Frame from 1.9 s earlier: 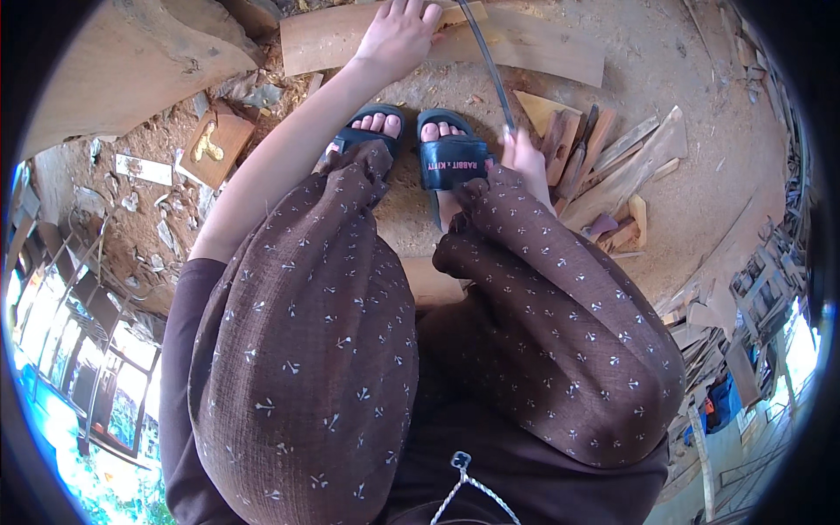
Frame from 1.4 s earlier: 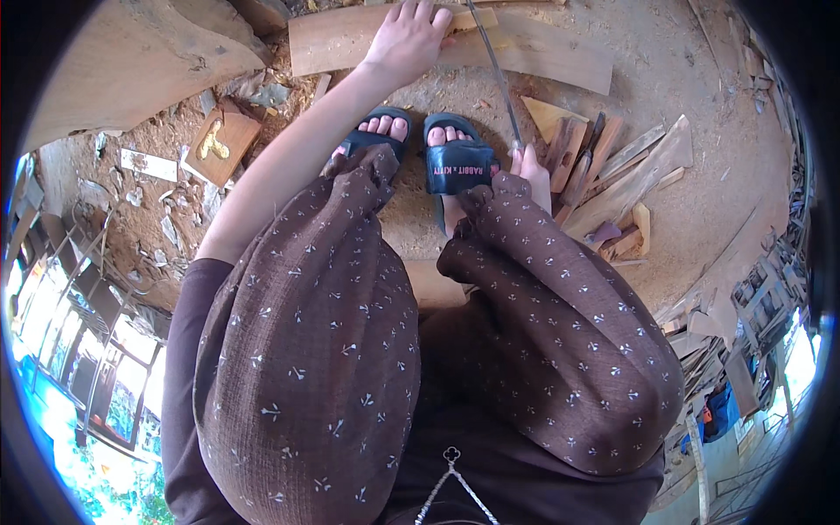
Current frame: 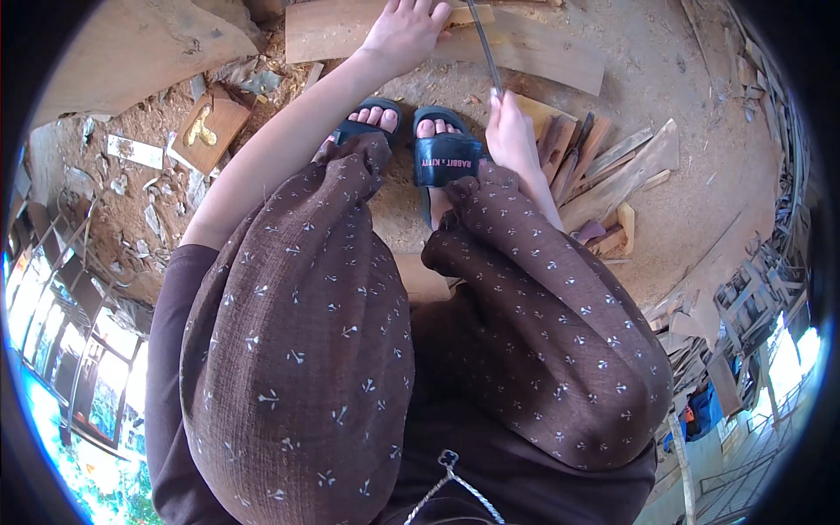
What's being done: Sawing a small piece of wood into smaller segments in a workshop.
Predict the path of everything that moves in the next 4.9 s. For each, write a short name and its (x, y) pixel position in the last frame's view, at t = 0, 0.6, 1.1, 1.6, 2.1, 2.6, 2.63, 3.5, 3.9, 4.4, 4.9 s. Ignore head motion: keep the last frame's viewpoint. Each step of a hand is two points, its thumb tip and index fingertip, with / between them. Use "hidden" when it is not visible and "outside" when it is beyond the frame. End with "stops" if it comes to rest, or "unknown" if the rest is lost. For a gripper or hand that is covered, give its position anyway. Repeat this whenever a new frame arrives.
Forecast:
small hand saw with red handle: (488, 55) (483, 48) (487, 54) (505, 78) (523, 63) (507, 64) (507, 63) (496, 66) (502, 54) (488, 51) (478, 36)
right hand: (493, 100)/(497, 104) (488, 94)/(493, 96) (494, 98)/(497, 101) (508, 125)/(507, 129) (544, 109)/(544, 115) (519, 106)/(519, 112) (519, 106)/(520, 112) (508, 112)/(510, 117) (518, 104)/(520, 105) (496, 97)/(499, 101) (486, 77)/(491, 79)

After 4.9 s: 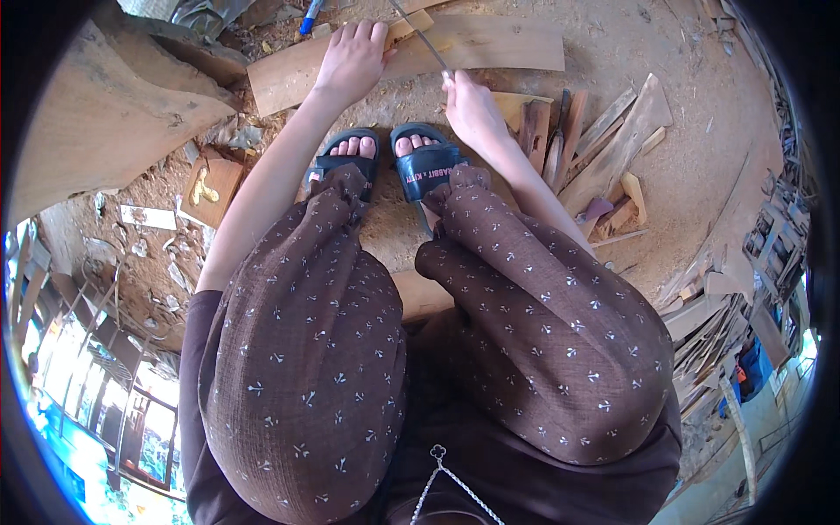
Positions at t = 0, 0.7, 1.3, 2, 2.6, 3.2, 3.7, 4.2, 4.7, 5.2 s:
small hand saw with red handle: (428, 46) (441, 70) (443, 73) (452, 88) (452, 82) (469, 88) (443, 70) (439, 68) (434, 53) (433, 55)
left hand: (392, 49)/(380, 32) (391, 52)/(378, 33) (393, 51)/(379, 35) (391, 51)/(379, 34) (393, 49)/(381, 31) (393, 47)/(377, 27) (384, 49)/(368, 20) (381, 49)/(366, 27) (374, 52)/(367, 28) (374, 53)/(365, 30)
right hand: (447, 84)/(453, 84) (464, 119)/(469, 120) (462, 124)/(466, 124) (467, 132)/(472, 134) (469, 125)/(472, 126) (478, 134)/(476, 139) (457, 106)/(464, 111) (454, 106)/(461, 111) (449, 90)/(455, 95) (447, 92)/(452, 96)

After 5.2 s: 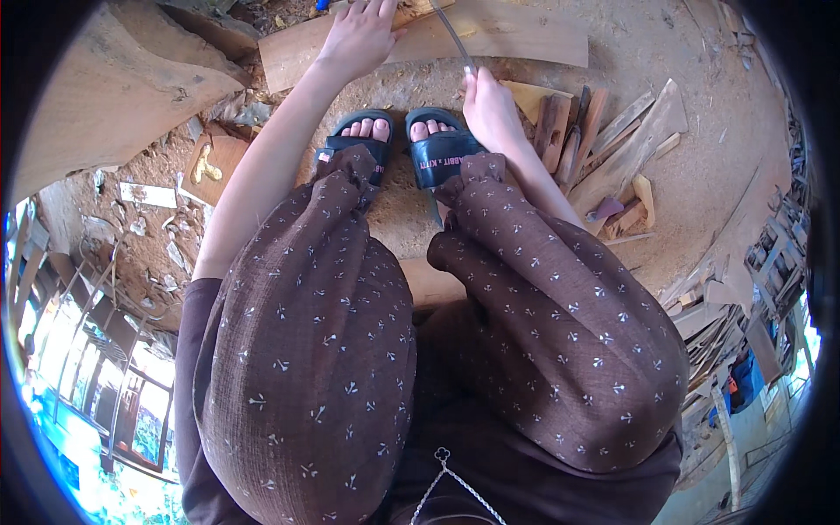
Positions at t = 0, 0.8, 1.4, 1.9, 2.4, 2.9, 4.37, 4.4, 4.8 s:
small hand saw with red handle: (455, 39) (465, 56) (458, 37) (457, 33) (490, 35) (479, 58) (467, 65) (466, 60) (461, 54)
left hand: (394, 33)/(386, 9) (393, 33)/(388, 12) (393, 32)/(388, 13) (396, 30)/(389, 9) (407, 26)/outside (400, 19)/outside (411, 28)/(400, 5) (412, 27)/(401, 5) (405, 30)/(393, 9)
right hand: (468, 78)/(472, 83) (479, 100)/(484, 106) (470, 76)/(476, 82) (473, 73)/(479, 79) (497, 83)/(497, 88) (494, 104)/(491, 106) (477, 104)/(483, 108) (479, 104)/(485, 108) (472, 99)/(477, 101)

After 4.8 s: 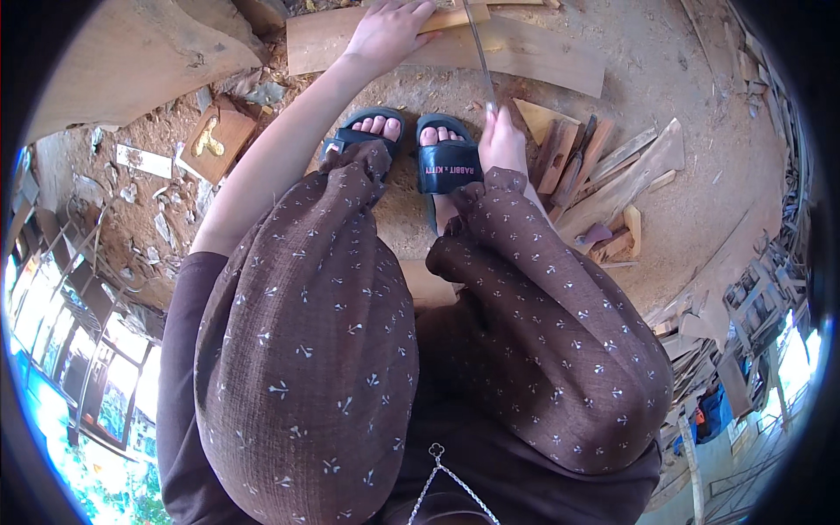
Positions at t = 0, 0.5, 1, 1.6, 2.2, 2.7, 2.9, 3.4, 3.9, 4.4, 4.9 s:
small hand saw with red handle: (483, 67) (483, 58) (475, 22) (480, 38) (489, 55) (488, 72) (483, 53) (482, 74) (488, 42) (480, 47) (482, 45)
left hand: (433, 34)/(425, 12) (438, 31)/(428, 9) (438, 34)/(432, 11) (438, 34)/(429, 13) (438, 31)/outside (436, 34)/(441, 5) (433, 34)/(439, 8) (432, 33)/(440, 8) (435, 32)/(439, 7) (435, 40)/(444, 11) (453, 42)/(442, 22)
right hand: (486, 113)/(490, 115) (483, 101)/(484, 107) (482, 68)/(485, 74) (487, 90)/(486, 94) (497, 101)/(494, 105) (494, 118)/(492, 123) (490, 98)/(490, 104) (492, 118)/(496, 123) (496, 78)/(496, 84) (479, 88)/(479, 94) (485, 82)/(486, 90)

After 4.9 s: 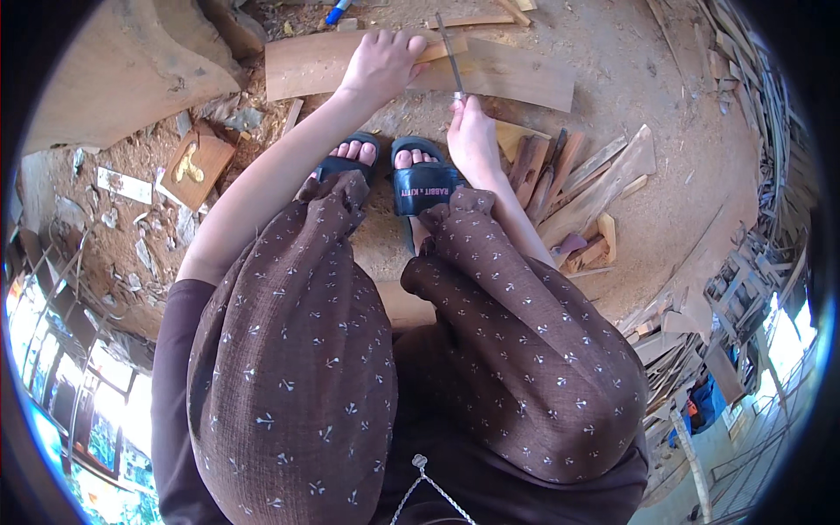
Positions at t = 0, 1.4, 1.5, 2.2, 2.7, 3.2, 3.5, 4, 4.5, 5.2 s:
small hand saw with red handle: (454, 67) (600, 267) (594, 261) (609, 267) (604, 268) (571, 225) (569, 225) (562, 142) (474, 48) (449, 62)
left hand: (426, 65)/(416, 45) (491, 211)/(486, 183) (499, 223)/(496, 194) (522, 244)/(518, 220) (517, 233)/(511, 207) (366, 268)/(359, 241) (339, 273)/(333, 250) (319, 186)/(313, 170) (393, 77)/(399, 46) (397, 78)/(378, 64)
right hand: (457, 103)/(459, 111) (574, 286)/(568, 271) (567, 281)/(558, 268) (571, 289)/(565, 276) (567, 292)/(578, 270) (540, 264)/(537, 248) (541, 265)/(535, 252) (543, 200)/(537, 183) (475, 71)/(476, 74) (467, 114)/(471, 115)

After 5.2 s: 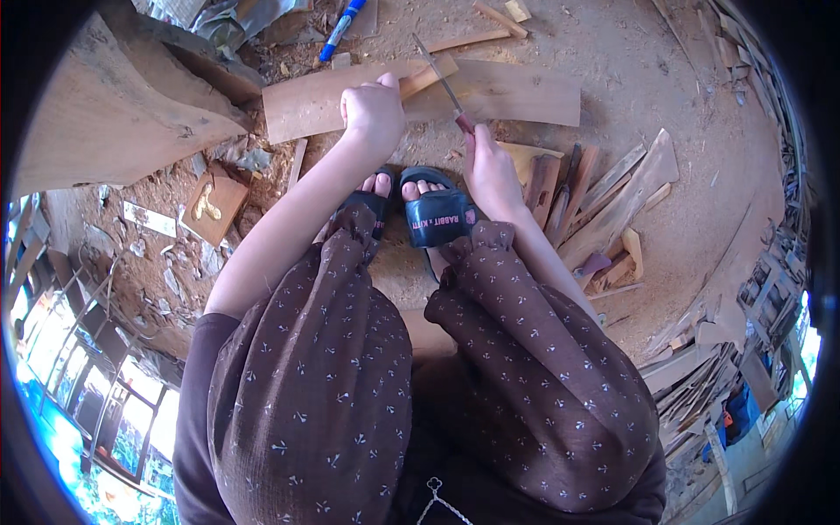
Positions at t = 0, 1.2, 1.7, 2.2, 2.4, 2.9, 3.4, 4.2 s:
small hand saw with red handle: (446, 88) (442, 86) (445, 93) (440, 84) (454, 106) (455, 106) (457, 103) (464, 102)
small light wood strip: (419, 80) (432, 79) (432, 76) (436, 80) (435, 77) stops
left hand: (398, 108)/(377, 96) (420, 96)/(401, 81) (420, 92)/(400, 80) stops
right hand: (470, 140)/(475, 141) (462, 128)/(466, 125) (465, 146)/(470, 143) (461, 128)/(467, 128) (473, 149)/(476, 149) (476, 153)/(480, 150) (480, 151)/(485, 145) (488, 150)/(494, 148)

